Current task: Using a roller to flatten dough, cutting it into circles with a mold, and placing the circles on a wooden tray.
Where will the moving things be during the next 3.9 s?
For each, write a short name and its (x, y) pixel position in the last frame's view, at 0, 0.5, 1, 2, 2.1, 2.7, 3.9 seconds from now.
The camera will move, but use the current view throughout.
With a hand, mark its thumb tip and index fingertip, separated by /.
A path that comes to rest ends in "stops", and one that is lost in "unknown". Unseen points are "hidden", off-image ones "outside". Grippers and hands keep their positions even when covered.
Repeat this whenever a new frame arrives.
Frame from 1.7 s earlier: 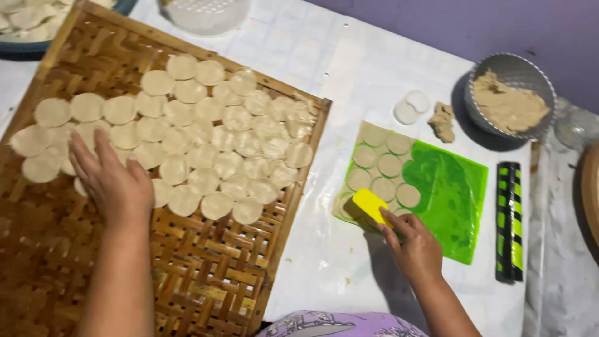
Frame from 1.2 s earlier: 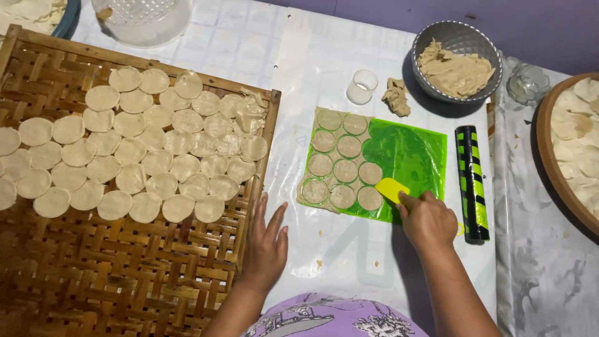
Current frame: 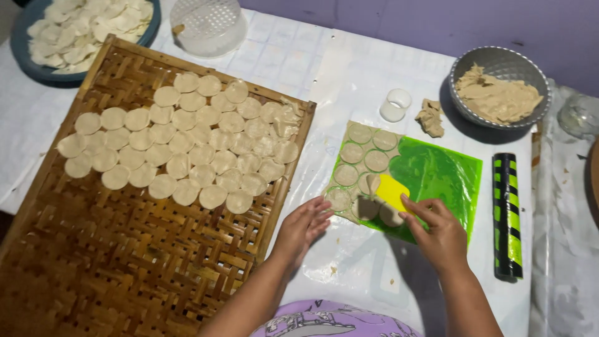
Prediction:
yellow spatula: (393, 194) (339, 209) (347, 198) (343, 193) (339, 189) (428, 224) (356, 219)
dough circle: (371, 183) (317, 204) (105, 131) (90, 98) stops
dough circle: (391, 214) (391, 214) (391, 214) (391, 214) (391, 214) (391, 214) (331, 213)
left hand: (309, 206)/(320, 197) (309, 200)/(311, 196) (94, 134)/(92, 127) (81, 123)/(54, 82) (92, 123)/(73, 85) (308, 222)/(313, 201) (315, 212)/(322, 208)
right hand: (403, 218)/(402, 201) (354, 227)/(352, 214) (362, 218)/(359, 201) (356, 212)/(353, 197) (351, 209)/(349, 194) (432, 243)/(436, 234) (369, 240)/(366, 225)

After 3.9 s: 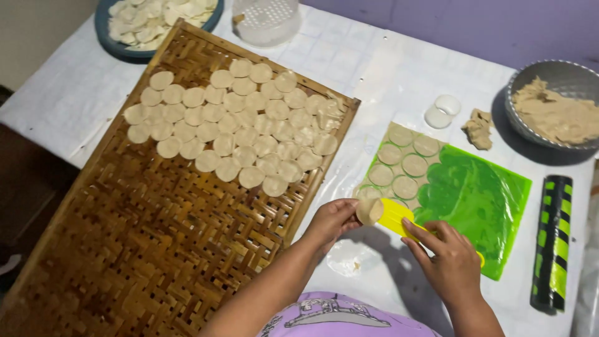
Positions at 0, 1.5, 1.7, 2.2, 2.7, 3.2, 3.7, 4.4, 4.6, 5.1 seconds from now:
yellow spatula: (397, 218) (382, 205) (376, 199) (444, 196) (452, 179) (462, 161) (481, 125) (463, 189) (443, 214) (429, 200)
dough circle: (369, 211) (183, 79) (175, 78) stops
small dough scrap: hidden hidden hidden hidden (443, 167) (451, 150) (473, 118) hidden hidden hidden
left hand: (353, 207)/(360, 204) (160, 70)/(168, 67) (152, 62)/(143, 50) (313, 177)/(320, 154) (341, 209)/(342, 186) stops
right hand: (408, 241)/(407, 225) (389, 224)/(393, 210) (383, 222)/(385, 206) (446, 215)/(453, 203) (453, 195)/(458, 190) (460, 176)/(467, 171) (494, 137)/(488, 143) (466, 205)/(467, 195) (453, 236)/(453, 219) (431, 220)/(437, 203)

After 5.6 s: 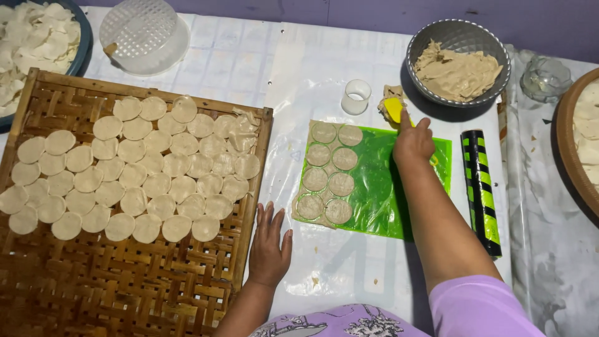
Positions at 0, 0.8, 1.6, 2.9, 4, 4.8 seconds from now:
yellow spatula: (396, 110) (371, 153) (362, 130) (312, 194) (369, 166) (363, 163)
dough circle: (350, 135) (350, 135) (347, 127) (107, 153) hidden (82, 130)
left hand: (289, 233)/(282, 210) (288, 233)/(281, 212) (275, 231)/(276, 212) (87, 161)/(83, 153) (101, 128)/(63, 107) (268, 221)/(261, 195)
right hand: (407, 135)/(404, 112) (381, 157)/(384, 157) (375, 144)/(371, 134) (335, 208)/(323, 194) (387, 185)/(382, 171) (376, 178)/(372, 167)

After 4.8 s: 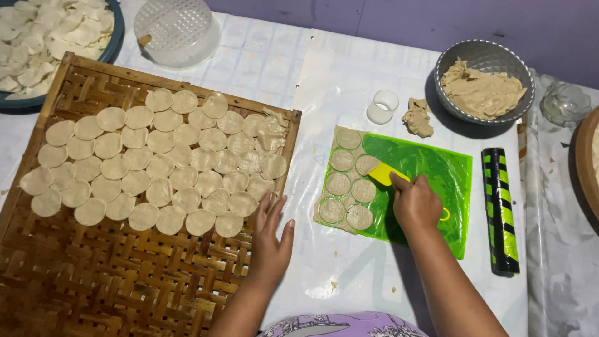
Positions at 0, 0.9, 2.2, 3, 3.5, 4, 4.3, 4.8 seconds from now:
yellow spatula: (385, 173) (312, 204) (344, 184) (371, 155) (379, 141) (382, 162) (370, 170) (417, 128)
dough circle: (366, 165) (275, 196) (64, 104) (63, 109) stops
small dough scrap: hidden hidden hidden hidden (367, 134) (368, 159) (354, 169) (417, 100)
left hand: (291, 224)/(286, 197) (263, 192)/(262, 185) (41, 124)/(28, 95) (299, 229)/(302, 211) (306, 235)/(307, 219) stops
right hand: (397, 189)/(394, 177) (334, 218)/(324, 207) (369, 204)/(353, 185) (381, 163)/(379, 160) (389, 150)/(385, 146) (396, 170)/(393, 162) (380, 173)/(378, 171) (423, 144)/(416, 143)

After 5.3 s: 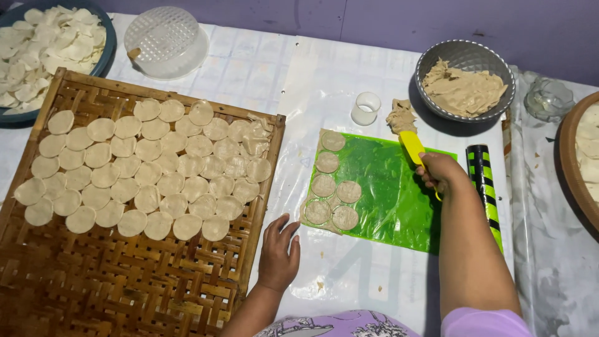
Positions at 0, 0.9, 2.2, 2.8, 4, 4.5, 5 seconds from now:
yellow spatula: (413, 148) (370, 208) (317, 202) (349, 211) (381, 218) (366, 242) (341, 243)
dough circle: (349, 191) (349, 191) (165, 170) (91, 99) (65, 120) stops
dough circle: (345, 217) (345, 217) (345, 217) (345, 217) (345, 217) (341, 229) (318, 238)
left hand: (296, 239)/(298, 224) (295, 239)/(298, 226) (161, 173)/(159, 165) (73, 97)/(71, 90) (230, 204)/(220, 179) (292, 266)/(295, 245) (288, 229)/(311, 234)
right hand: (422, 154)/(419, 166) (383, 221)/(376, 211) (339, 217)/(330, 204) (359, 211)/(354, 199) (396, 231)/(393, 222) (385, 260)/(377, 249) (363, 258)/(352, 245)

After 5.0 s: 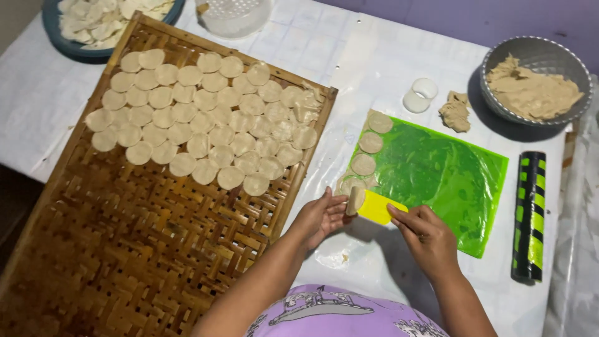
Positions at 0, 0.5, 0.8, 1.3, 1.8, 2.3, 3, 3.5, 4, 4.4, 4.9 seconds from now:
yellow spatula: (379, 208) (359, 204) (365, 200) (371, 202) (375, 203) (398, 175) (380, 141) (330, 173) (336, 169) (366, 188) (365, 176)
dough circle: (356, 201) (334, 197) (224, 126) (168, 43) (162, 49) (162, 49) (162, 49) (162, 49) (162, 49) hidden hidden
dough circle: (371, 142) (371, 142) (371, 142) (371, 142) (371, 142) (371, 142) (366, 133) (306, 173) (195, 82) (183, 52) (172, 52)
left hand: (328, 188)/(348, 199) (325, 192)/(326, 189) (221, 136)/(219, 119) (162, 40)/(145, 18) (137, 39)/(125, 17) (216, 84)/(201, 49) (310, 190)/(310, 168) (299, 164)/(302, 160) (194, 96)/(189, 76) (165, 52)/(157, 25) (157, 60)/(144, 25)
right hand: (398, 225)/(390, 211) (381, 221)/(375, 210) (385, 218)/(379, 204) unknown

